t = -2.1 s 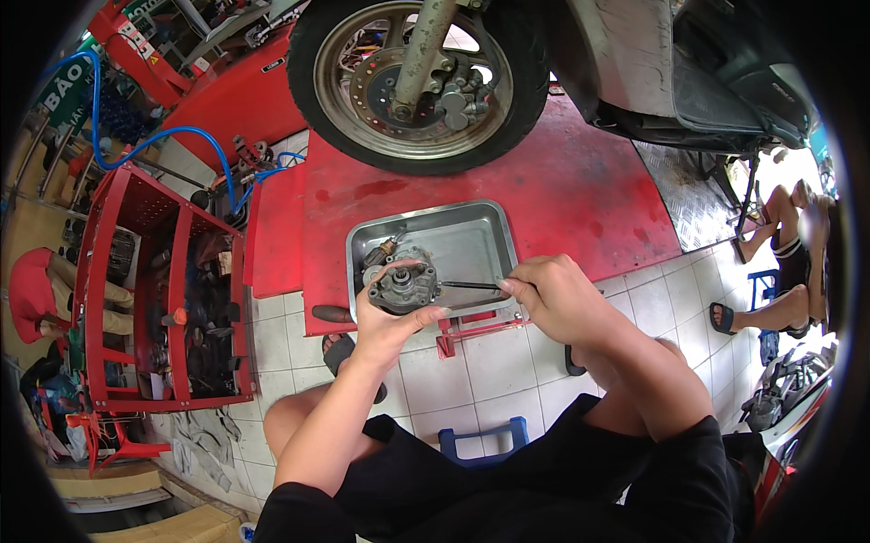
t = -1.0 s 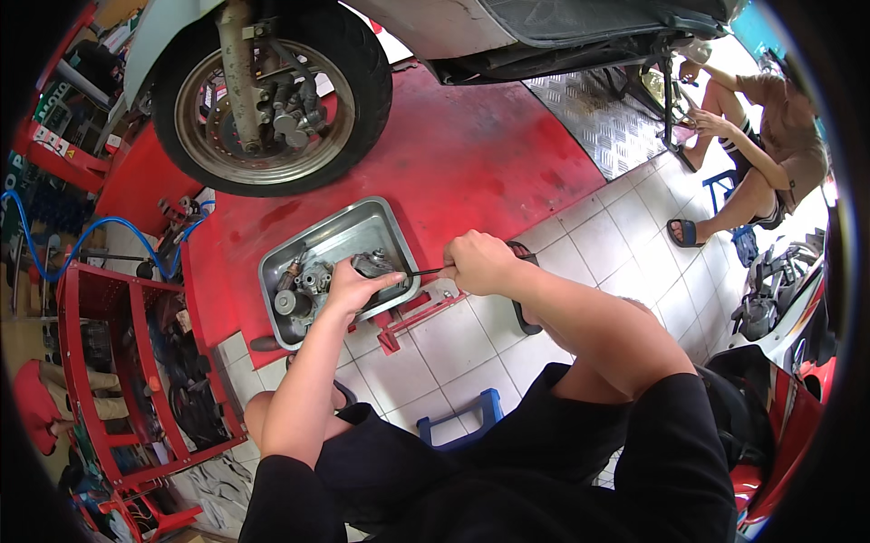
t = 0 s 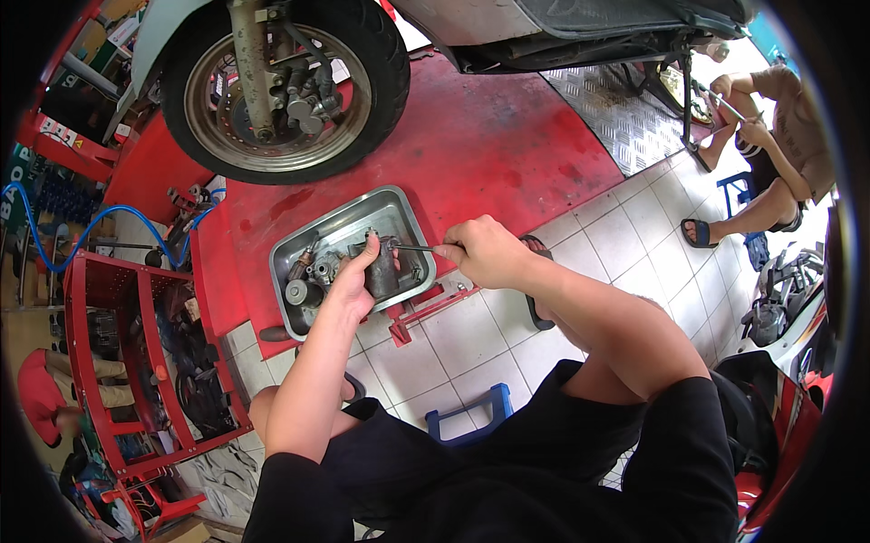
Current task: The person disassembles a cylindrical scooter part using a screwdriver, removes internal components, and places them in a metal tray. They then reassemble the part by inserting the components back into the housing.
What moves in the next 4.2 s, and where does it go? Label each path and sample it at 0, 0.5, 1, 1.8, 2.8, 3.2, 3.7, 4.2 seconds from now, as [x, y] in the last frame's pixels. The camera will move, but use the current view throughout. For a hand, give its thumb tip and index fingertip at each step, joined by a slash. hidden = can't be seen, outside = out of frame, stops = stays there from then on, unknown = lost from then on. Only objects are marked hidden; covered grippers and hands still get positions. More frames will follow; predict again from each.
left hand: [368, 232]/[389, 245] [375, 234]/[387, 242] [389, 241]/[385, 240] [389, 238]/[382, 237] [387, 239]/[383, 238] [390, 240]/[386, 239] stops
right hand: [443, 250]/[454, 256] [442, 249]/[456, 256] [450, 254]/[454, 259] [440, 252]/[456, 255] [441, 261]/[461, 258] [443, 252]/[448, 247] [442, 262]/[445, 251] [449, 267]/[448, 257]

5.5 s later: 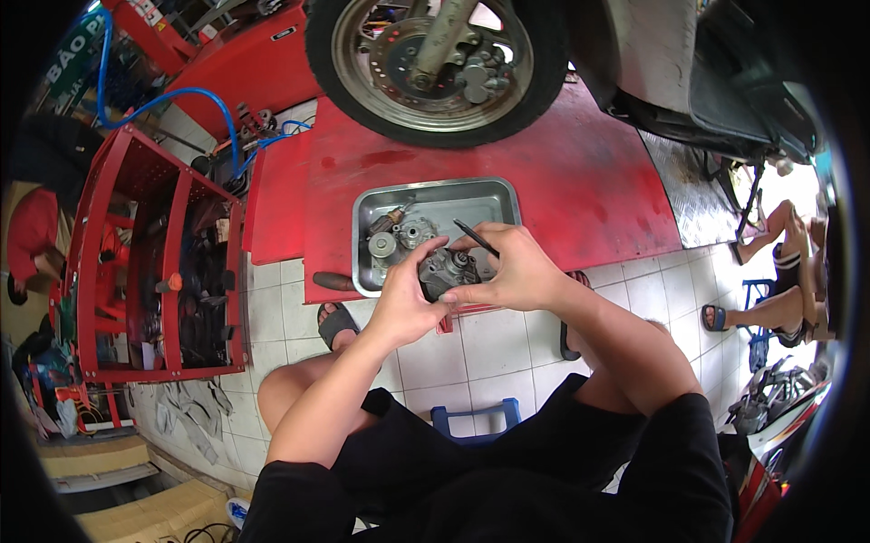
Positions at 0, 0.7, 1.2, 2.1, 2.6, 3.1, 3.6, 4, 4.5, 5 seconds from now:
black screwdriver shaft: [487, 246] [545, 226] [481, 196] [534, 274] [533, 267] [546, 278] [622, 202] [519, 208] [530, 200] [528, 221]
cylindrical motor housing: [436, 282] [380, 272] [385, 264] [491, 287] [497, 285] [492, 304] [432, 268] [449, 280] [413, 231] [395, 221]
metal motor end cap: [453, 267] [472, 211] [476, 208] [483, 201] stops
motor armature: hidden [404, 263] [411, 258] [513, 274] [512, 272] [521, 287] [584, 218] [508, 231] hidden hidden
left hand: [458, 296]/[445, 240] [420, 287]/[397, 241] [430, 284]/[407, 232] [507, 309]/[504, 267] [507, 308]/[500, 277] [497, 343]/[497, 327] [449, 292]/[440, 264] [460, 288]/[454, 245] [449, 249]/[425, 200] [429, 240]/[408, 201]
right hand: [455, 302]/[465, 245] [473, 232]/[496, 208] [452, 221]/[469, 210] [501, 271]/[527, 282] [505, 256]/[526, 280] [514, 270]/[528, 291] [600, 187]/[603, 208] [509, 215]/[528, 217] [472, 238]/[484, 231] [477, 241]/[479, 227]

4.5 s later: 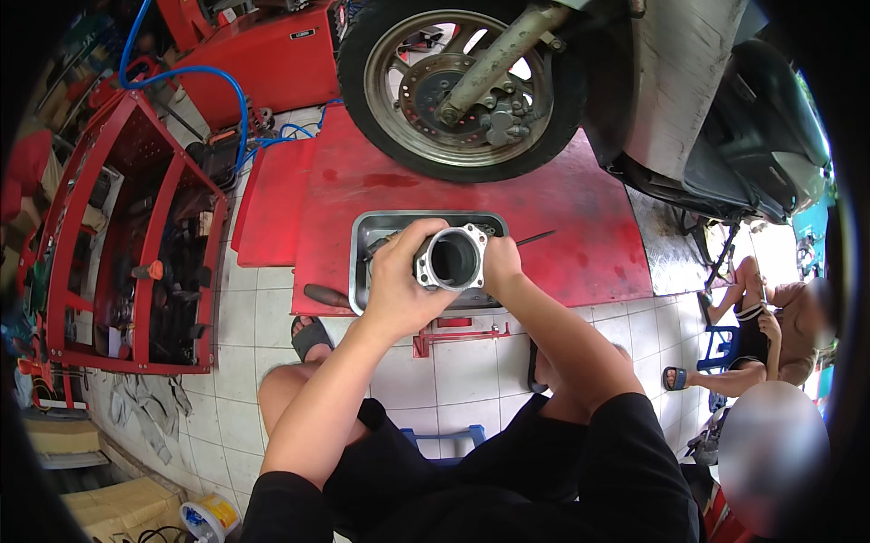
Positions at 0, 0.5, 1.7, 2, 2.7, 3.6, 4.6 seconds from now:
black screwdriver shaft: [525, 240] [520, 260] [566, 264] [569, 252] [452, 299] [508, 196] [526, 233]
cylindrical motor housing: [450, 259] [433, 248] [475, 272] stops
left hand: [463, 278]/[450, 231] [445, 268]/[432, 228] [477, 299]/[455, 262] [463, 303]/[453, 259] [418, 403]/[420, 360] [465, 390]/[466, 353] [433, 374]/[432, 341]
right hand: [465, 270]/[477, 265] [469, 273]/[473, 260] [550, 269]/[555, 263] [560, 255]/[559, 255] [470, 321]/[472, 309] [491, 225]/[487, 207] [525, 254]/[515, 244]

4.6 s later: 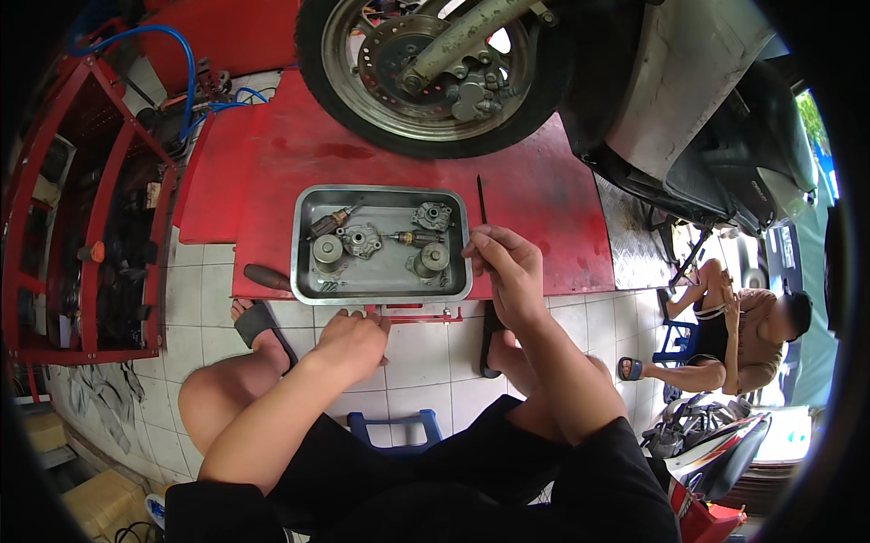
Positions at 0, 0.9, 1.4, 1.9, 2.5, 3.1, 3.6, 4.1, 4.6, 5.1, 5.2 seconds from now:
black screwdriver shaft: [484, 217] [418, 253] [409, 278] [406, 284] [477, 269] [480, 266] [482, 266] [486, 262] [483, 262] [488, 261] [491, 248]
left hand: [378, 363]/[376, 327] [376, 242]/[376, 222] [367, 235]/[370, 221] [351, 225]/[354, 220] [355, 223]/[362, 222] [381, 244]/[391, 252] [380, 245]/[390, 255] [377, 249]/[386, 256] stops
right hand: [481, 241]/[470, 228] [436, 358]/[430, 347] [463, 336]/[454, 335] [458, 336]/[454, 328] [507, 282]/[499, 271] [516, 278]/[507, 271] [515, 276]/[510, 271] [514, 272]/[508, 268] [510, 272]/[502, 270] [516, 269]/[507, 265] [518, 264]/[509, 260]

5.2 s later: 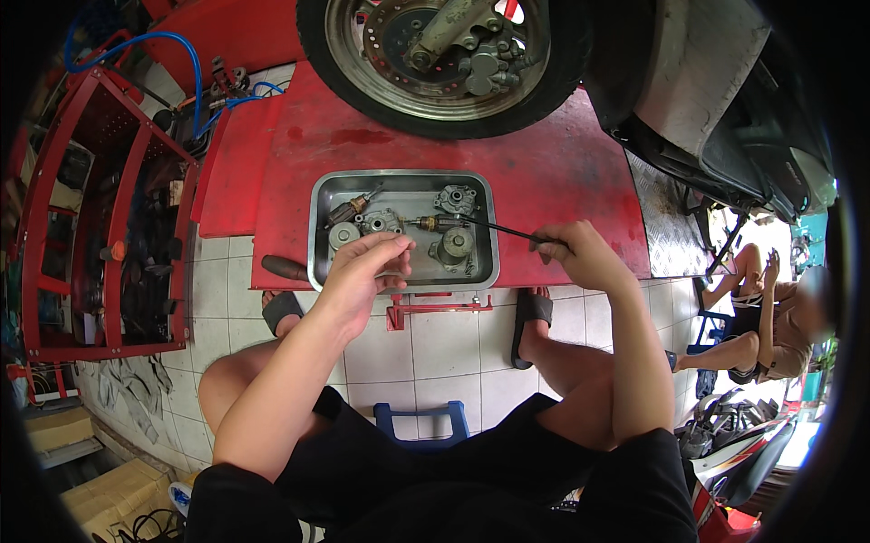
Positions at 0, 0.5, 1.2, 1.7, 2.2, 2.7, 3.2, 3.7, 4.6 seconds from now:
black screwdriver shaft: [519, 233] [517, 247] [516, 246] [516, 247] [518, 244] [517, 244] [515, 243] [519, 250] [518, 208]
right hand: [548, 250]/[539, 245] [545, 258]/[537, 253] [545, 257]/[534, 250] [542, 257]/[535, 252] [540, 252]/[539, 243] [539, 251]/[543, 240] [537, 250]/[536, 243] [539, 256]/[540, 253] [532, 232]/[535, 231]

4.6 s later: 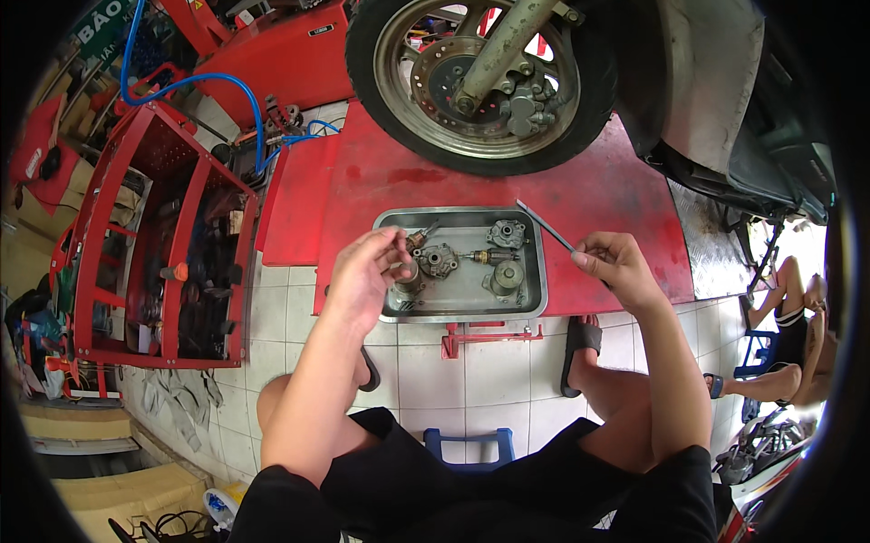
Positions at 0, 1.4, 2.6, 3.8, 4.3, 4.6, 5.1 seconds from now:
black screwdriver shaft: [561, 240] [597, 244] [505, 286] [410, 226] [452, 217] [496, 220] [612, 233]
cylindrical motor housing: [408, 281] hidden [398, 277] [236, 254] [253, 238] [286, 234] [431, 291]
motor armature: [416, 240] [416, 240] [416, 240] [411, 246] [422, 236] [446, 236] [528, 283]
left hand: [389, 230]/[403, 235] [458, 259]/[460, 260] [396, 287]/[394, 262] [308, 216]/[288, 204] [327, 201]/[310, 196] [360, 207]/[342, 198] [453, 297]/[441, 267]
right hand: [575, 262]/[578, 261] [613, 338]/[582, 234] [511, 305]/[545, 307] [436, 243]/[430, 226] [448, 239]/[458, 227] [463, 222]/[477, 223] [583, 236]/[587, 281]

